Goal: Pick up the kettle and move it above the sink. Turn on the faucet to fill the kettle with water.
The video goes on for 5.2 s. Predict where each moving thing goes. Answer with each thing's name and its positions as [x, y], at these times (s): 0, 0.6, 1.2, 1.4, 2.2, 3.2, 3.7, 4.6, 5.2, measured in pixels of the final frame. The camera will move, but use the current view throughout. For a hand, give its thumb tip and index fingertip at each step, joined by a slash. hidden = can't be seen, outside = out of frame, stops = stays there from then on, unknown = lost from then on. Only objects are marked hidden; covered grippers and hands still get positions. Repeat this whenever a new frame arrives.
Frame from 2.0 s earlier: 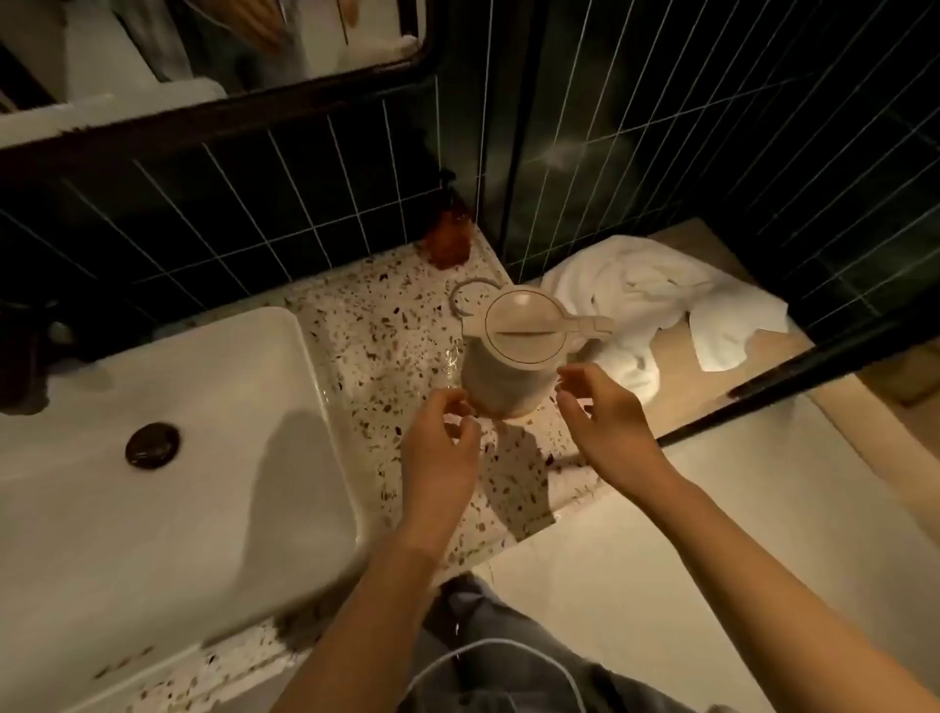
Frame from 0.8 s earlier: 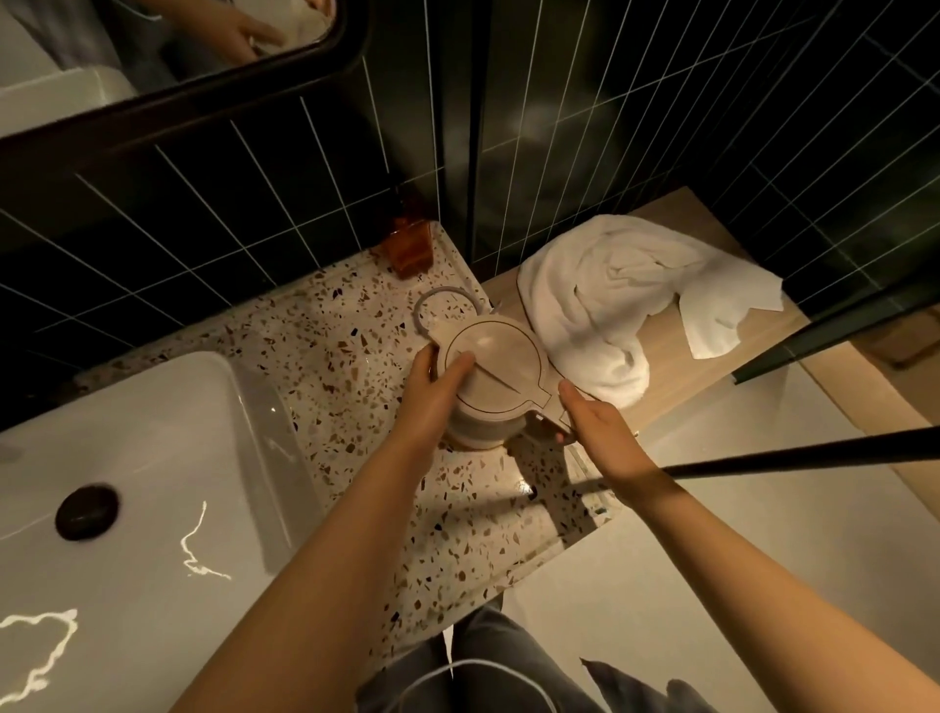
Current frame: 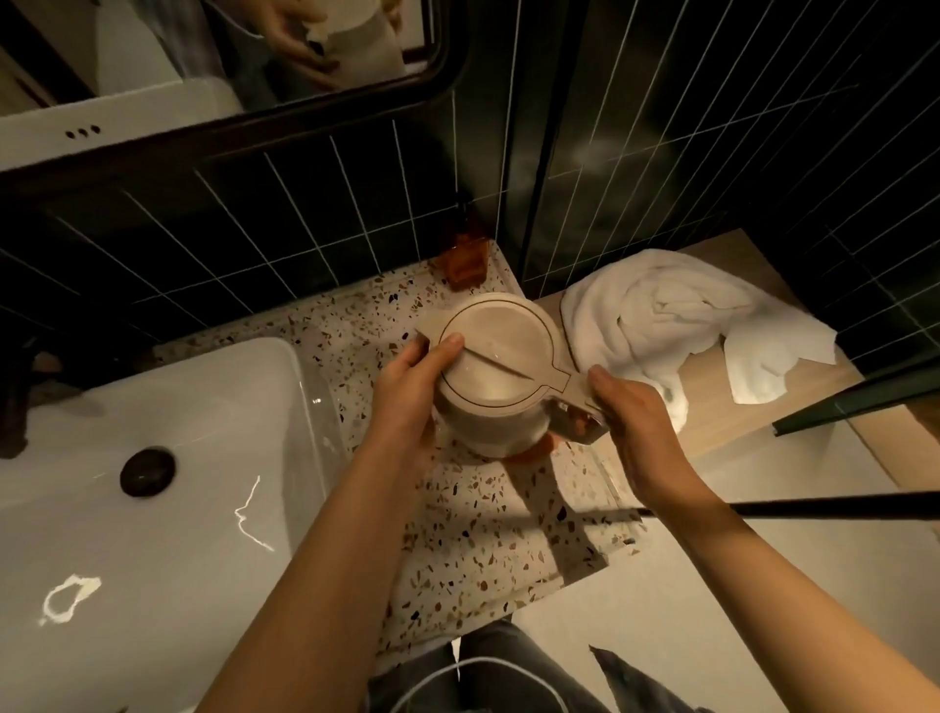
beige electric kettle: [496, 372] [239, 452] outside outside outside outside outside [37, 493] [54, 489]
left hand: [461, 339]/[441, 327] [175, 432]/[192, 416] outside outside outside outside outside outside outside/[9, 473]
right hand: [596, 367]/[569, 417] [357, 427]/[377, 475] [117, 611]/[134, 660] [78, 638]/[168, 654] [72, 609]/[117, 640] [74, 569]/[119, 621] [77, 506]/[88, 560] [105, 433]/[103, 472] [116, 453]/[134, 490]

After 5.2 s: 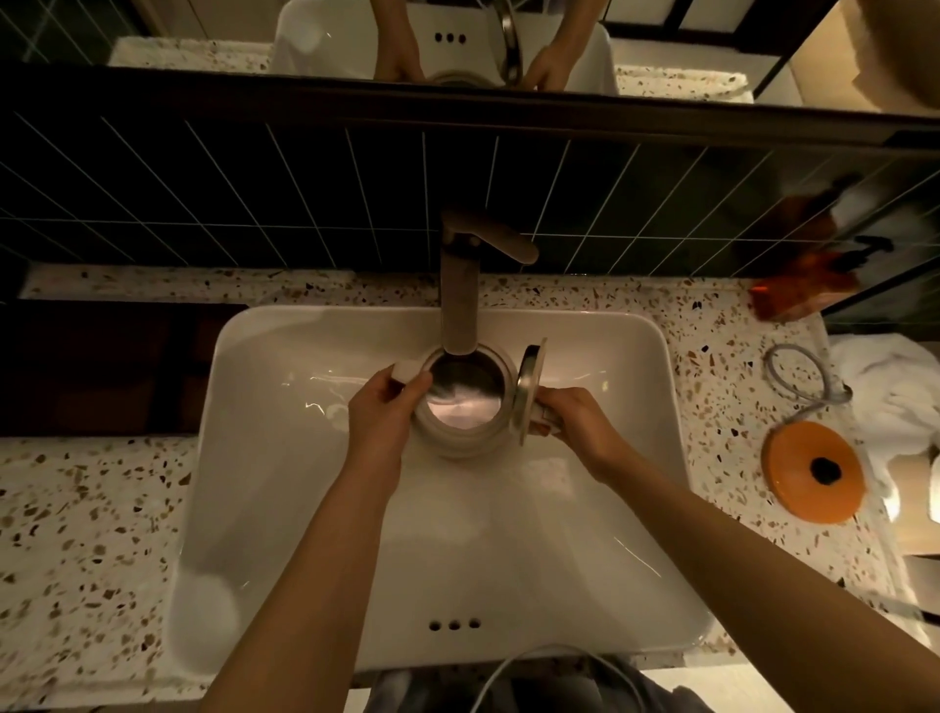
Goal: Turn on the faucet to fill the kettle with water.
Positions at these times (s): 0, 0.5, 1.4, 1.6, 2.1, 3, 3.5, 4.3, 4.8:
left hand: [427, 376]/[425, 367] [464, 286]/[450, 239] [517, 244]/[514, 198] [522, 244]/[516, 193] [406, 312]/[370, 289] [405, 351]/[426, 372] [412, 349]/[428, 366] [416, 346]/[432, 360] [404, 338]/[420, 352]
right hand: [534, 387]/[522, 424] [525, 373]/[533, 414] [529, 366]/[539, 409] [526, 364]/[539, 408] [526, 363]/[538, 408] [541, 377]/[533, 385] [540, 376]/[528, 384] [540, 383]/[520, 405] [525, 371]/[528, 418]

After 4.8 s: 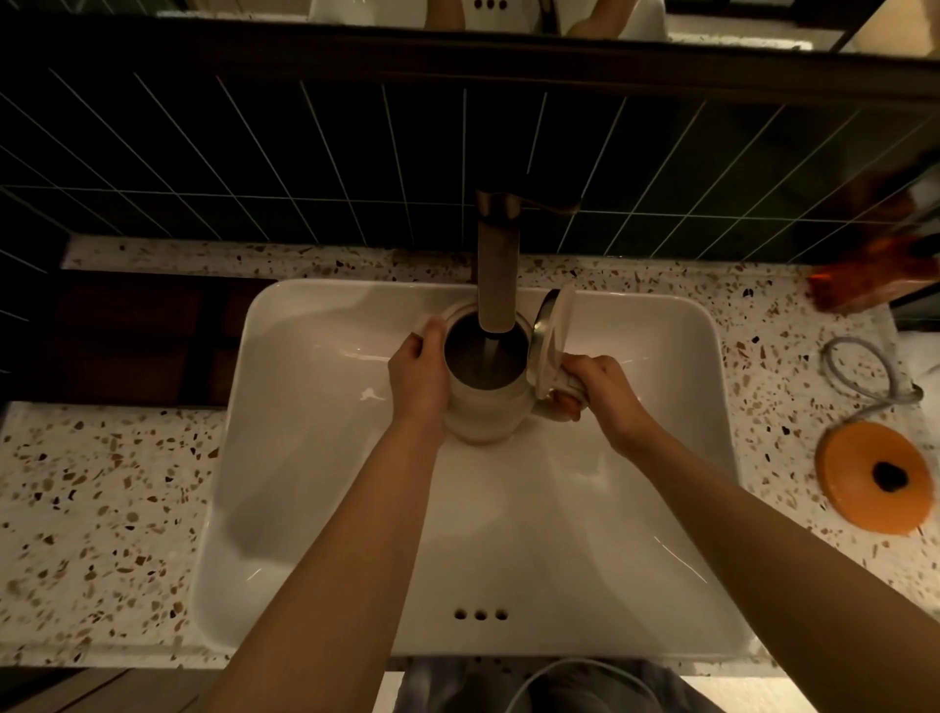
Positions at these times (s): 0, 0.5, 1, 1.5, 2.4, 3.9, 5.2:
left hand: [437, 315]/[453, 330] [450, 319]/[454, 330] [451, 323]/[453, 326] [450, 327]/[453, 327] [449, 326]/[455, 330] [473, 234]/[475, 205] [524, 234]/[536, 197]
right hand: [563, 354]/[567, 403] [557, 351]/[564, 409] [561, 354]/[577, 407] [560, 352]/[574, 408] [559, 349]/[574, 404] [559, 347]/[557, 381] [565, 345]/[560, 381]

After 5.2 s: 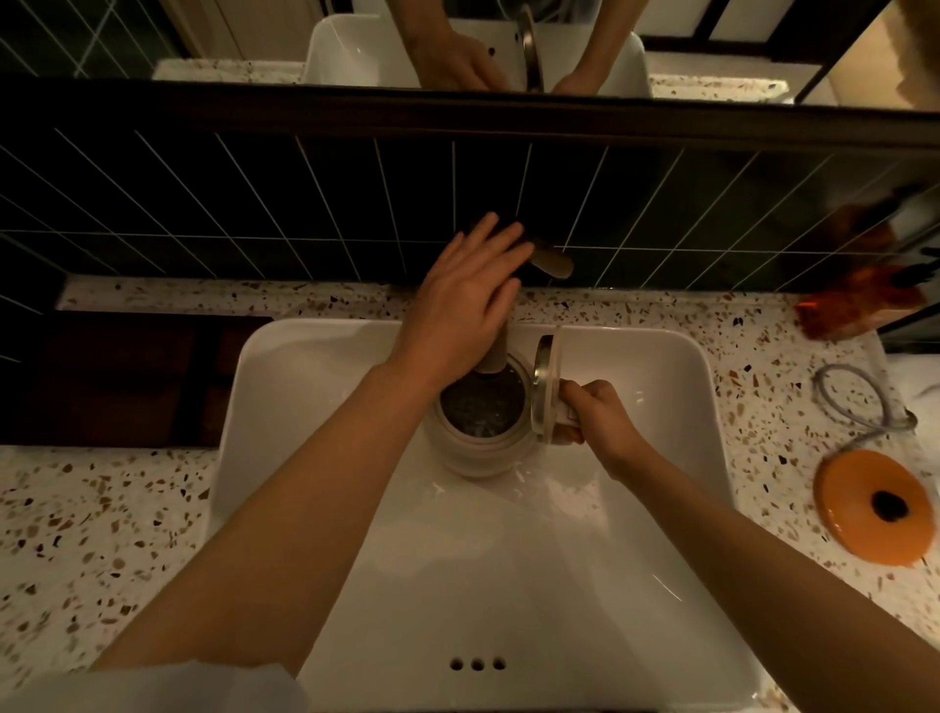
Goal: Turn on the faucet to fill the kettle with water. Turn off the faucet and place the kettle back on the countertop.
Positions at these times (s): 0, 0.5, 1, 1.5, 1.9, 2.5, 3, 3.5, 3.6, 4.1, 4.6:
beige electric kettle: [485, 413] [481, 414] [499, 458] [617, 541] [782, 605] [905, 673] [921, 684] outside outside [900, 648] [863, 631]
left hand: [513, 278]/[524, 240] [401, 383]/[436, 380] [435, 424]/[455, 418] [536, 477]/[543, 453] [702, 515]/[701, 489] [812, 550]/[838, 526] outside outside outside [901, 583]/[870, 494] [809, 542]/[798, 497]
right hand: [558, 382]/[553, 421] [556, 386]/[556, 427] [578, 431]/[584, 483] [760, 554]/[730, 592] [931, 608]/outside outside outside outside outside outside outside

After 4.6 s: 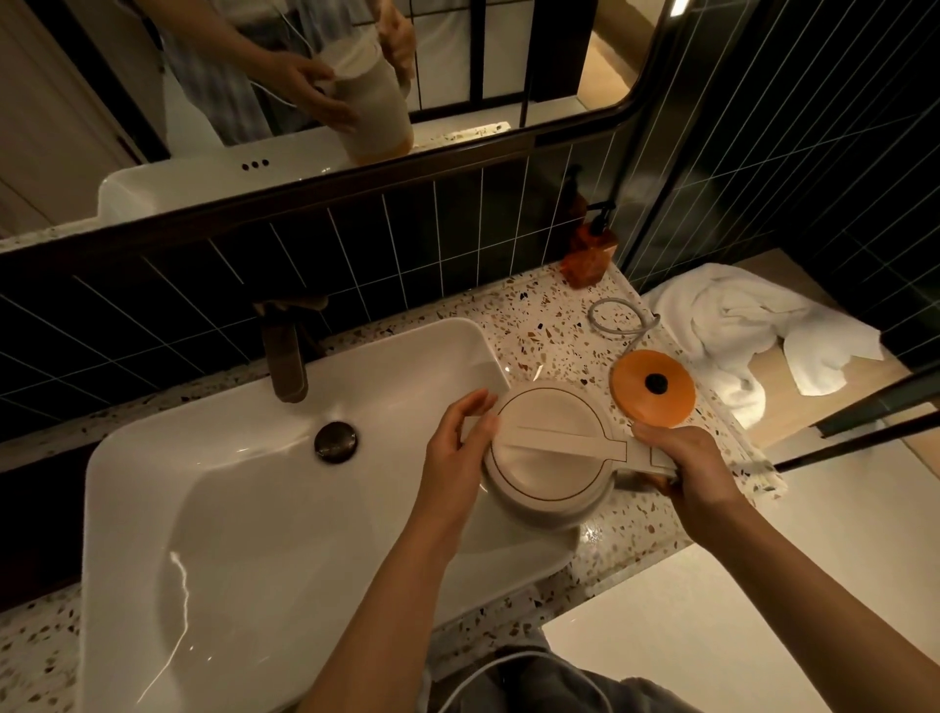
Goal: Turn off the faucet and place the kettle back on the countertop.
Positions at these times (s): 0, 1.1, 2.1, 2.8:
beige electric kettle: [549, 453] [706, 389] [715, 351] [710, 349]
left hand: [495, 411]/[494, 388] [638, 357]/[658, 340] [659, 321]/[684, 315] [650, 318]/[677, 315]
right hand: [630, 428]/[618, 449] [788, 354]/[764, 388] [765, 333]/[765, 355] [768, 326]/[752, 349]

